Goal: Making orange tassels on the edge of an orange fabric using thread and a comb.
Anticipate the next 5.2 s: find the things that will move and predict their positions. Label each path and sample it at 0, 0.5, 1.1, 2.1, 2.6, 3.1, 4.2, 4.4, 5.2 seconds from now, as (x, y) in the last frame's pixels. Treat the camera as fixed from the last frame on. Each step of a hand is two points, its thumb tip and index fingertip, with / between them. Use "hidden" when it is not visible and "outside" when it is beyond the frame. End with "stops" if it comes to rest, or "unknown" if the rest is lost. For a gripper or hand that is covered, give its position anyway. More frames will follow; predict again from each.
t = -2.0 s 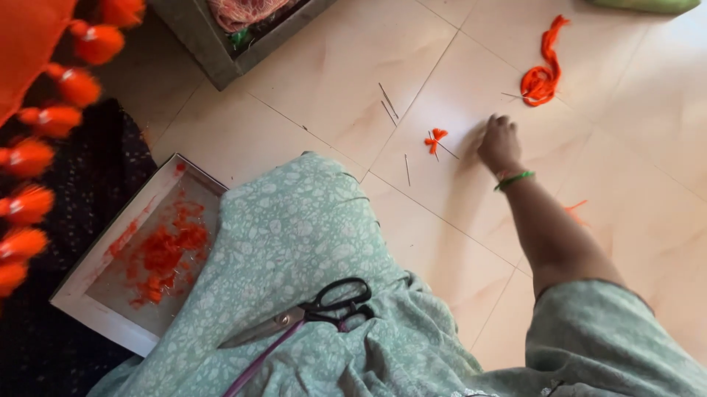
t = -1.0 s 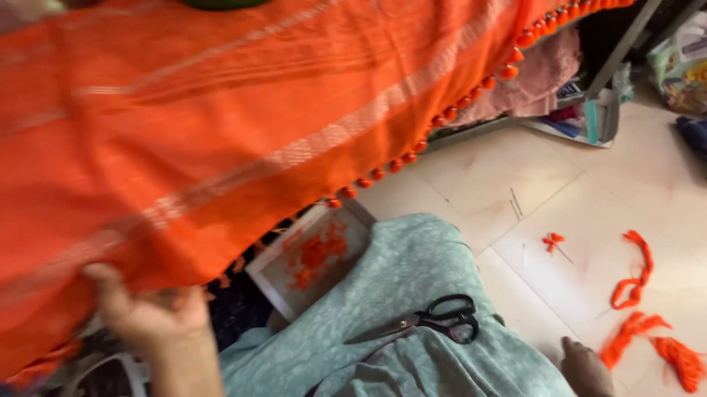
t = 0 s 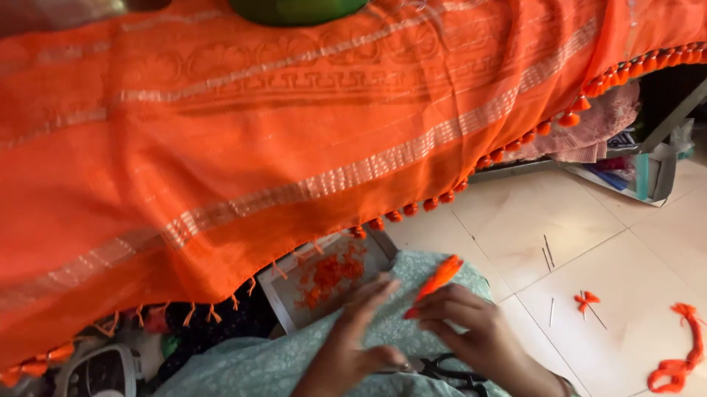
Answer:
orange thread bundle with needle: (437, 280) (425, 307) (350, 322) (222, 353) (207, 347) hidden (432, 294) (435, 292) (439, 299)
pink plastic comb: hidden hidden hidden (337, 385) (331, 380) (401, 374) (570, 288) (547, 283) (473, 277)
left hand: (396, 348)/(388, 290) (366, 348)/(354, 346) (358, 340)/(359, 315) (228, 344)/(233, 339) (198, 345)/(203, 340) (239, 340)/(239, 334) (382, 300)/(385, 292) (388, 307)/(389, 306) (397, 320)/(396, 325)
right hand: (434, 322)/(429, 313) (568, 235)/(560, 242) (401, 323)/(396, 318) (368, 390)/(351, 367) (355, 390)/(348, 377) (373, 337)/(362, 346) (569, 264)/(545, 276) (530, 281)/(535, 269) (493, 300)/(496, 290)

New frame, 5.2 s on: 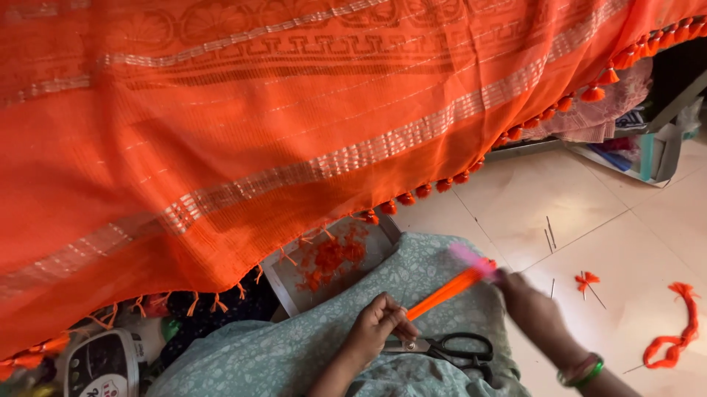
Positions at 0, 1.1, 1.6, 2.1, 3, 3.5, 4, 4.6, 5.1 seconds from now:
orange thread bundle with needle: (447, 291) (445, 289) (440, 288) (430, 283) (406, 315) (407, 339) (410, 330) (467, 228) (495, 225)
pink plastic comb: (477, 264) (502, 259) (515, 257) (530, 255) (419, 361) stops
left hand: (401, 310)/(400, 315) (392, 311)/(391, 316) (381, 307)/(381, 313) (367, 299)/(367, 304) (389, 323)/(398, 316) (389, 344)/(402, 345) (412, 355)/(411, 349) (375, 319)/(371, 334) (391, 319)/(388, 305)
right hand: (499, 288)/(502, 277) (515, 287)/(518, 275) (518, 283)/(524, 270) (532, 278)/(536, 266) (415, 318)/(414, 308) (415, 330)/(416, 327) (446, 288)/(440, 285) (647, 120)/(614, 116) (593, 138)/(581, 132)

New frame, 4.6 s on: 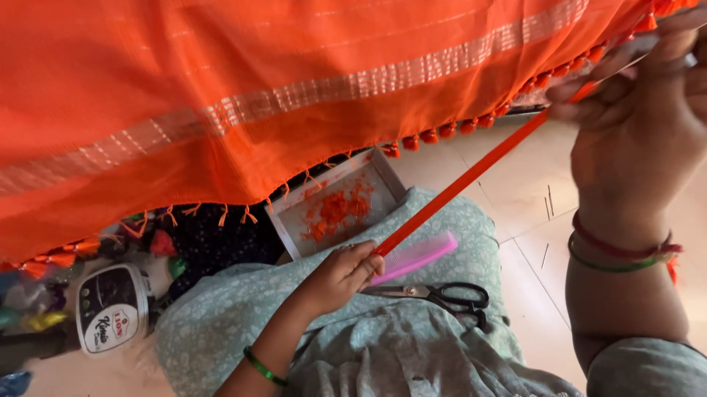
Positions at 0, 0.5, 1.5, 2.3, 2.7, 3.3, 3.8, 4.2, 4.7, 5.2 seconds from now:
orange thread bundle with needle: (481, 169) (512, 158) (457, 216) (487, 196) (532, 186) (538, 184) (448, 221) (537, 209) (510, 223) (488, 235)
left hand: (381, 259)/(376, 273) (396, 262)/(393, 250) (446, 209)/(447, 207) (452, 237)/(446, 237) (407, 251)/(396, 259) (401, 255)/(396, 248) (442, 253)/(445, 244) (338, 252)/(324, 257) (263, 275)/(258, 277) (269, 285)/(261, 286)
right hand: (679, 53)/(645, 52) (624, 63)/(613, 59) (470, 184)/(469, 184) (576, 124)/(566, 121) outside outside (486, 174)/(475, 164) outside/(691, 158) (481, 211)/(478, 195) (441, 217)/(440, 206)

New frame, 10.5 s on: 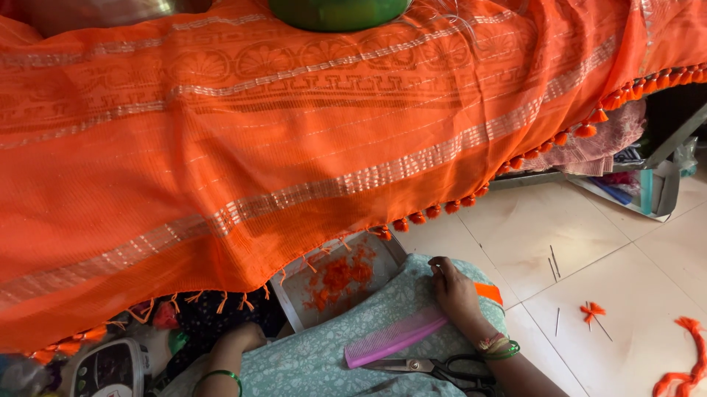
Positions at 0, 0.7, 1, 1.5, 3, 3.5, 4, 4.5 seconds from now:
orange thread bundle with needle: (486, 292) (487, 290) (456, 280) (433, 274) (519, 270) (483, 266) (458, 255) (451, 252)
left hand: (265, 344)/(262, 344) (268, 342)/(261, 342) (312, 301)/(314, 301) (398, 307)/(391, 311) (405, 241)/(411, 242) (296, 281)/(292, 273) (264, 338)/(249, 336) (266, 336)/(251, 333)
right hand: (436, 272)/(435, 262) (436, 268)/(436, 260) (429, 271)/(427, 266) (507, 220)/(502, 222) (599, 233)/(600, 232) (507, 233)/(506, 224) (430, 244)/(430, 243) (426, 248)/(426, 244)

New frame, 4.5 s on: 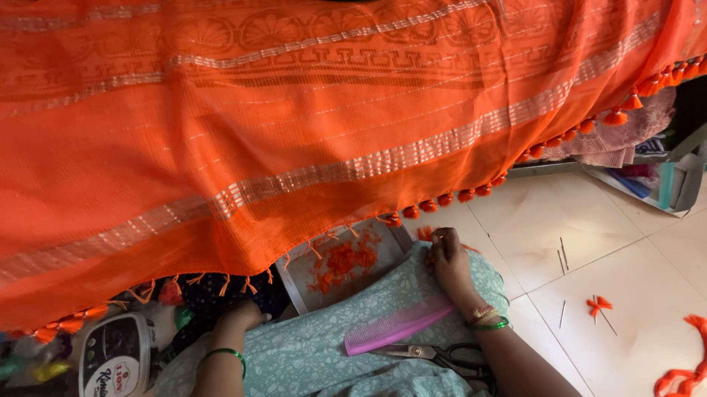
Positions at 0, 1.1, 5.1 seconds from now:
orange thread bundle with needle: (460, 245) (431, 235) (419, 227)
left hand: (269, 318)/(254, 314) (271, 303)/(258, 307) unknown
right hand: (434, 239)/(435, 235) (435, 238)/(435, 237) (421, 232)/(422, 233)

